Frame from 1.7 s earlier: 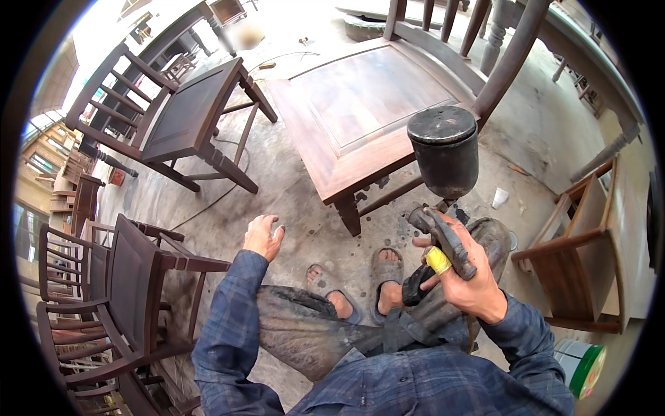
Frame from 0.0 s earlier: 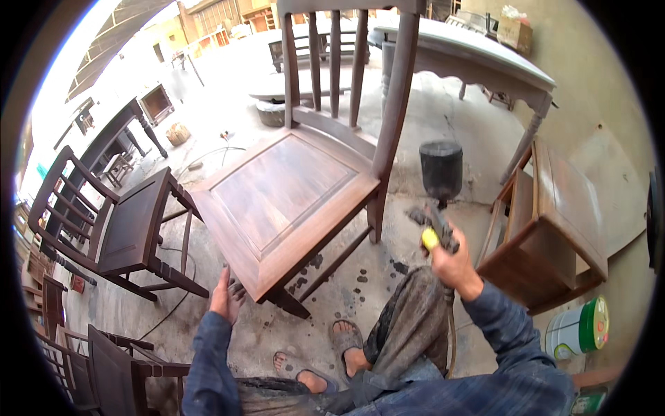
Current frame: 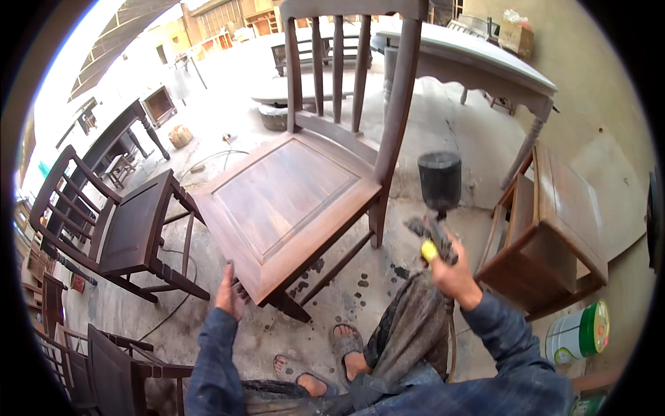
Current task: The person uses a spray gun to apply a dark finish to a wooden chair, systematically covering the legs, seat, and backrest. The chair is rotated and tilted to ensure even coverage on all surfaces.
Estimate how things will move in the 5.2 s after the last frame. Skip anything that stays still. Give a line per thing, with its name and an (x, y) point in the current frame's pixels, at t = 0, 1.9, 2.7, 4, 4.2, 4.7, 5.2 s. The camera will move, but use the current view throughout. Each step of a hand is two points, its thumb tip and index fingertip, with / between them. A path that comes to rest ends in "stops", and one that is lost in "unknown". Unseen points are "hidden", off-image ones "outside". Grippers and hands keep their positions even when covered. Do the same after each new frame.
wooden chair with light reddish seat: (291, 191) (314, 200) (294, 238) stops
spray gun with black cup: (439, 213) (486, 273) (488, 276) (396, 327) (352, 347) (362, 341) (473, 276)
left hand: (230, 268)/(242, 272) (225, 272)/(237, 270) (188, 309)/(185, 304) (205, 318)/(199, 311) (206, 321)/(200, 316) stops
right hand: (424, 249)/(422, 226) (470, 304)/(473, 282) (482, 319)/(476, 292) (411, 382)/(399, 366) (378, 398)/(363, 385) (379, 390)/(366, 375) (464, 318)/(459, 291)

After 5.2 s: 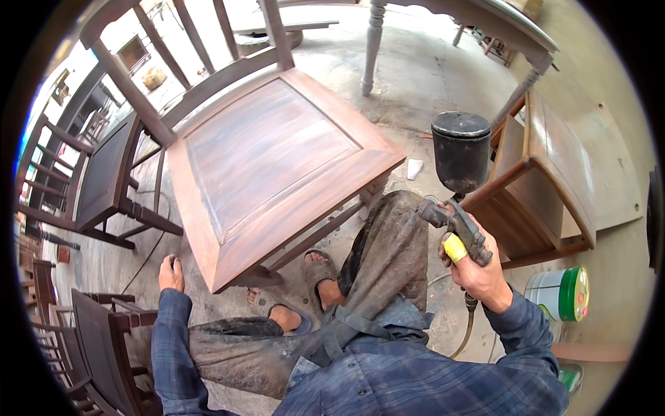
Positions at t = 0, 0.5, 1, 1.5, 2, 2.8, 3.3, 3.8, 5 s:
wooden chair with light reddish seat: (268, 156) (269, 156) (259, 136) (241, 122) (235, 111) (249, 83) (245, 69) (251, 68) (252, 69)
spray gun with black cup: (457, 194) (459, 207) (455, 205) (468, 176) (420, 117) (355, 87) (312, 91) (312, 102) (314, 101)
left hand: (175, 260)/(172, 255) (191, 251)/(202, 247) (205, 240)/(215, 234) (169, 188)/(182, 184) (136, 180)/(165, 173) (137, 166)/(138, 172) (119, 170)/(120, 177) stops
right hand: (446, 242)/(441, 211) (449, 251)/(440, 219) (442, 236)/(438, 213) (456, 209)/(454, 185) (411, 141)/(406, 129) (347, 110)/(346, 101) (328, 109)/(326, 103) (327, 116)/(324, 110) (331, 116)/(329, 112)

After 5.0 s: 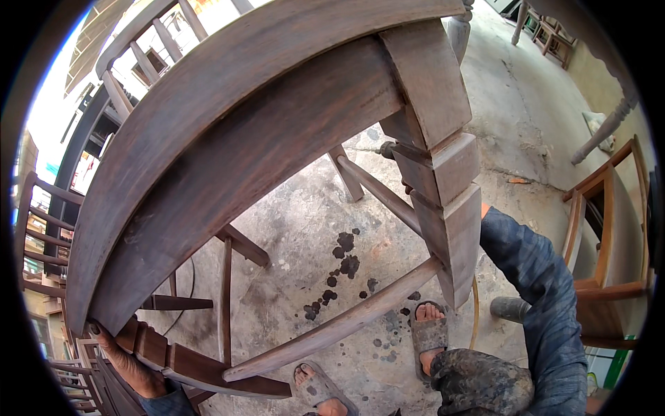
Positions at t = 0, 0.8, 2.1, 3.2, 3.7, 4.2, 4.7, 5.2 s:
wooden chair with light reddish seat: (255, 125) (253, 127) (249, 128) (197, 106) (191, 109) (190, 108) (188, 111) (194, 108)
spray gun with black cup: (389, 152) (386, 141) hidden (418, 219) (410, 221) (419, 221) (412, 224) (412, 203)
left hand: (94, 330)/(104, 311) (92, 328)/(106, 312) (92, 329)/(106, 313) (82, 306)/(93, 286) (80, 302)/(89, 283) stops
right hand: (420, 185)/(414, 172) (421, 175)/(414, 152) (421, 168)/(415, 156) (417, 242)/(417, 237) (418, 248)/(420, 239) (425, 249)/(423, 234) (422, 248)/(423, 234) (429, 243)/(425, 228)

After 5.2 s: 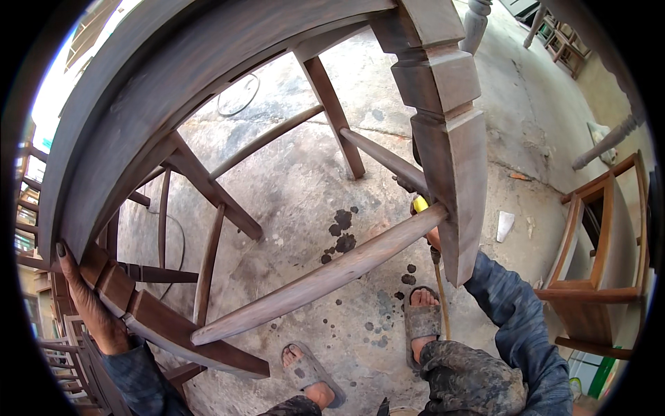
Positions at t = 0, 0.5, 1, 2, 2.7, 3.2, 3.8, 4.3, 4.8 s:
wooden chair with light reddish seat: (203, 68) (198, 83) (185, 129) (184, 151) (169, 175) (173, 173) (169, 170) (153, 183) (154, 161)
spray gun with black cup: (415, 182) (416, 250) (336, 194) (343, 147) (267, 195) (270, 185) (325, 153) (328, 155) (247, 191)
left hand: (64, 257)/(73, 240) (63, 232)/(93, 225) (73, 252)/(93, 238) (80, 268)/(97, 245) (82, 270)/(96, 245) (84, 272)/(98, 248) (78, 271)/(96, 247) (79, 268)/(97, 245) (74, 255)/(95, 235)
right hand: (429, 223)/(426, 208) (409, 276)/(406, 259) (328, 233)/(330, 206) (330, 173)/(335, 148) (265, 223)/(265, 197) (253, 195)/(259, 174) (311, 161)/(320, 135) (320, 179)/(323, 154) (245, 230)/(240, 202)

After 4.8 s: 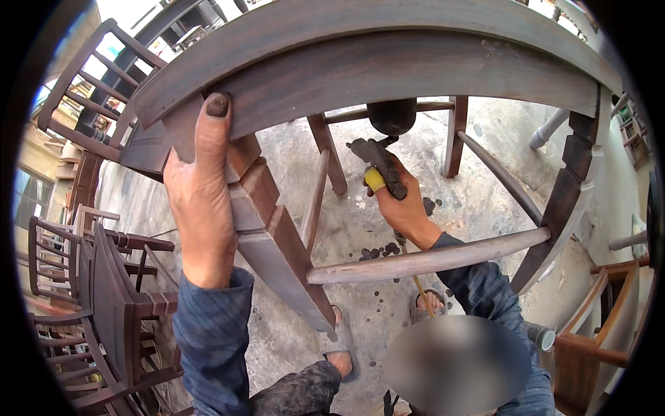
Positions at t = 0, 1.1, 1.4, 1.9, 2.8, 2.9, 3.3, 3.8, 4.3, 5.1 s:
wooden chair with light reddish seat: (379, 73) (353, 72) (354, 73) (375, 65) (382, 89) (383, 98) (392, 102) (392, 115) (384, 112) (377, 103)
spray gun with black cup: (384, 146) (371, 140) (382, 157) (381, 200) (408, 158) (411, 158) (426, 169) (418, 168) (419, 175) (420, 183)
left hand: (211, 106)/(219, 110) (215, 106)/(221, 108) (218, 103)/(232, 102) (206, 98)/(229, 100) (200, 122)/(214, 127) (196, 136)/(209, 134) (203, 150)/(212, 141) (192, 166)/(208, 154) (195, 160)/(201, 144) (193, 152)/(208, 144)
right hand: (369, 179)/(370, 152) (362, 171)/(364, 141) (374, 196)/(375, 169) (376, 234)/(375, 207) (404, 180)/(402, 162) (411, 174)/(410, 161) (439, 188)/(432, 188) (407, 164)/(402, 163) (432, 193)/(427, 198) (438, 208)/(432, 215)

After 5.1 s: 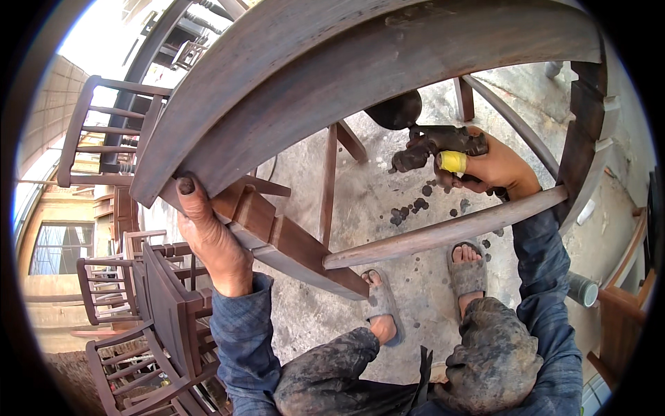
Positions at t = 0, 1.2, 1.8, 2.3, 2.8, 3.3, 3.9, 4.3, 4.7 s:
wooden chair with light reddish seat: (338, 73) (344, 89) (340, 74) (344, 68) (412, 29) (392, 30) (426, 50) (438, 45) (413, 54)
spray gun with black cup: (418, 138) (410, 128) (421, 122) (401, 125) (468, 238) (509, 284) (557, 323) (594, 336) hidden
left hand: (177, 183)/(201, 160) (182, 197)/(193, 165) (181, 188)/(192, 162) (177, 188)/(192, 161) (190, 154)/(207, 136) (207, 140)/(212, 128) (224, 160)/(225, 146) (242, 168)/(234, 149) (240, 172)/(230, 152)
right hand: (440, 162)/(439, 169) (398, 129)/(390, 120) (428, 134)/(421, 132) (403, 146)/(396, 129) (460, 268)/(465, 243) (493, 312)/(501, 292) (522, 354)/(539, 329) (560, 364)/(579, 339) unknown

